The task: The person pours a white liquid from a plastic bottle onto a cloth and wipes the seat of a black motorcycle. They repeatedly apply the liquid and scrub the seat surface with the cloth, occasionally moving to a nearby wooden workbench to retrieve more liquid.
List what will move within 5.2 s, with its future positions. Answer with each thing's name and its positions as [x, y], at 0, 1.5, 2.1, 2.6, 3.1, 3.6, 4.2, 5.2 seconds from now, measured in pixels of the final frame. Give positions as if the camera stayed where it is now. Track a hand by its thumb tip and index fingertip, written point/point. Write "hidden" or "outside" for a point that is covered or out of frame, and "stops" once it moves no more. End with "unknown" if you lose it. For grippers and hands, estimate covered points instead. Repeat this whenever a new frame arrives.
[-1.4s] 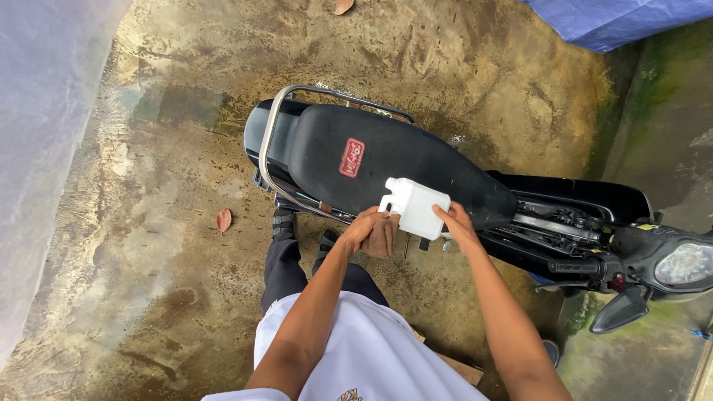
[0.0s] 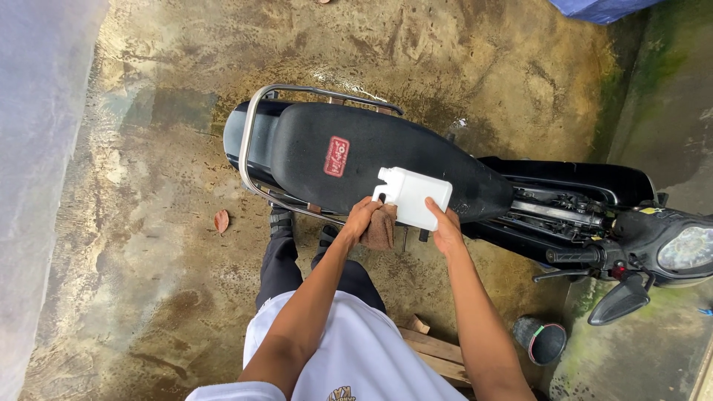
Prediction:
white plastic bottle: [416, 197] [357, 154] [415, 186] [427, 212] [421, 242] [383, 236] [428, 365] outside
folded brown cloth: [380, 229] [334, 198] [380, 215] [392, 235] [382, 253] [343, 255] [395, 371] outside
left hand: [387, 204]/[389, 203] [327, 170]/[333, 169] [384, 190]/[385, 190] [402, 210]/[397, 209] [401, 233]/[393, 231] [362, 235]/[363, 227] [416, 363]/[419, 349] outside
right hand: [427, 198]/[430, 201] [368, 149]/[380, 149] [423, 186]/[427, 193] [434, 212]/[439, 220] [426, 243]/[425, 251] [399, 242]/[385, 243] [476, 385]/[447, 346] outside

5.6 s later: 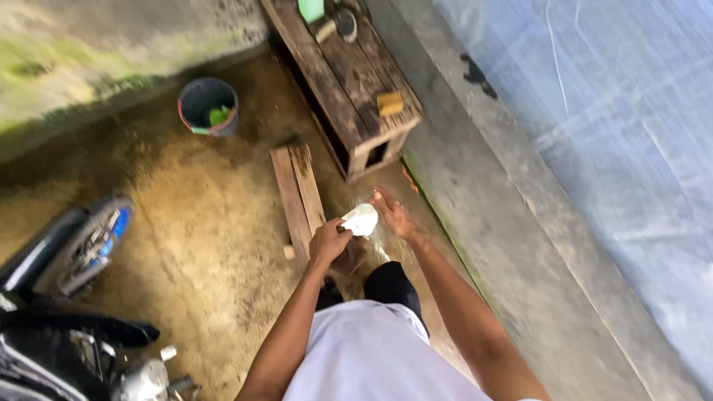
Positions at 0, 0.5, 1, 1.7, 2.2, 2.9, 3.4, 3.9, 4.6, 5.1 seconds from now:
white plastic bottle: [360, 219] [360, 107] [364, 89] [366, 100] [366, 100] hidden hidden hidden hidden hidden
folded brown cloth: [349, 256] [361, 136] [374, 111] [360, 124] [337, 302] outside outside outside outside outside
left hand: [349, 234]/[347, 228] [355, 117]/[351, 118] [364, 96]/[358, 99] [338, 93]/[337, 117] [330, 305]/[316, 313] outside outside outside outside outside
right hand: [376, 195]/[374, 190] [379, 79]/[375, 86] [384, 55]/[382, 62] [357, 112]/[354, 93] [328, 299]/[300, 264] outside outside outside outside outside

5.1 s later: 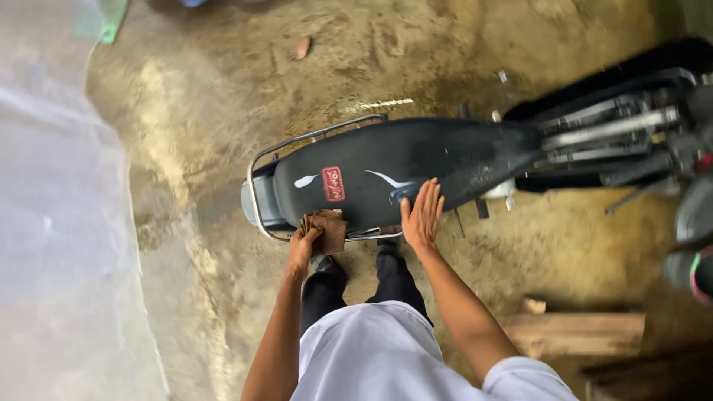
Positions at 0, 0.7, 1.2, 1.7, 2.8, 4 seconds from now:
folded brown cloth: [325, 231] [331, 230] [335, 220] [324, 222] [296, 222] [269, 250]
left hand: [325, 229]/[322, 232] [327, 225]/[326, 224] [332, 213]/[330, 208] [321, 217]/[322, 216] [288, 221]/[291, 220] [260, 252]/[260, 250]
right hand: [404, 200]/[426, 182] [374, 230]/[388, 205] [392, 206]/[407, 184] [357, 203]/[368, 173] [321, 198]/[326, 169] [282, 167]/[292, 143]

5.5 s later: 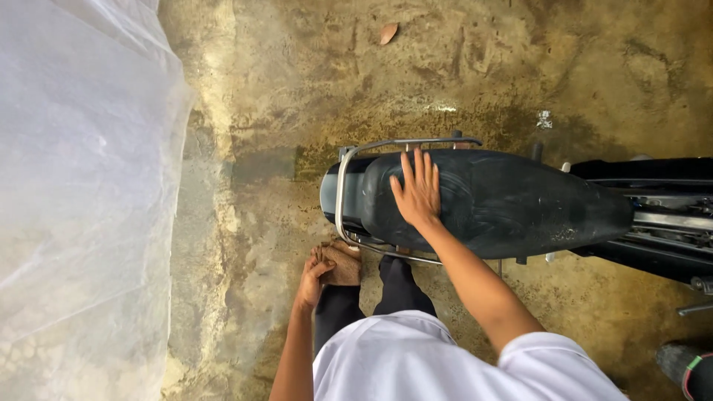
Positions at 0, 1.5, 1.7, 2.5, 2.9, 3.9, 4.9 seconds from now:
folded brown cloth: [340, 264] [364, 261] [373, 257] [359, 256] [353, 250] [359, 253] [482, 230]
left hand: [331, 266]/[332, 256] [356, 257]/[358, 250] [365, 255]/[366, 248] [355, 253]/[360, 247] [347, 247]/[350, 242] [347, 250]/[352, 245] [483, 232]/[473, 232]
right hand: [393, 179]/[403, 154] [402, 208]/[406, 185] [500, 236]/[512, 219] [530, 240]/[551, 246] [408, 225]/[429, 213] [521, 199]/[544, 192] [540, 214]/[555, 196]

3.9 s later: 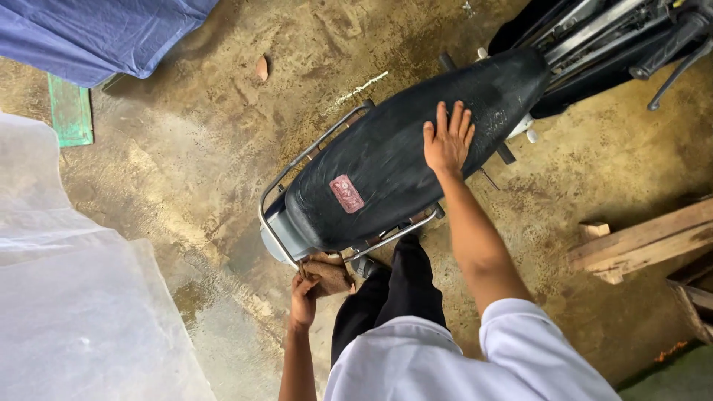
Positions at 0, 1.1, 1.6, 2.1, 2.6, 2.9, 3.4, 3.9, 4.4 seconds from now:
folded brown cloth: [329, 276] [396, 186] [403, 190] [405, 190] [421, 184] [405, 195] [367, 215] [314, 227] [342, 238]
left hand: [316, 282]/[319, 274] [397, 187]/[391, 193] [398, 191]/[395, 187] [399, 190]/[397, 187] [424, 184]/[418, 185] [407, 194]/[400, 198] [359, 217]/[357, 215] [303, 236]/[302, 231] [333, 236]/[333, 232]
right hand: [423, 129]/[437, 108] [451, 127]/[451, 102] [417, 117]/[421, 95] [511, 85]/[544, 84] [533, 91]/[547, 91] [420, 179]/[426, 164] [423, 105]/[431, 81] [453, 142]/[457, 119] [434, 179]/[452, 163]

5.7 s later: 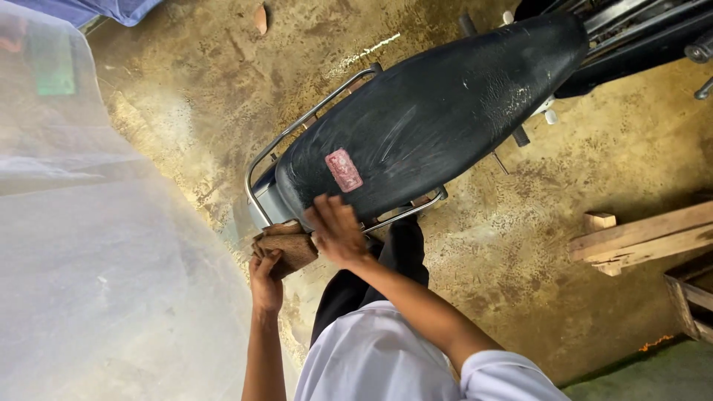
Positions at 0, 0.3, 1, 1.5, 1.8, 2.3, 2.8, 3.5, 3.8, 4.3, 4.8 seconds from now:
folded brown cloth: [287, 247] [277, 251] [298, 221] [363, 188] [379, 177] [390, 190] [529, 121] outside outside outside outside
left hand: [279, 250]/[279, 244] [267, 254]/[267, 250] [287, 218]/[288, 208] [354, 189]/[350, 171] [371, 178]/[370, 164] [379, 184]/[378, 177] [514, 113]/[518, 112] outside outside outside outside
right hand: [341, 212]/[326, 200] [339, 143]/[336, 116] [436, 162]/[370, 153] [570, 85]/[462, 47] [605, 62]/[505, 29] [610, 95]/[520, 68] outside outside outside outside outside

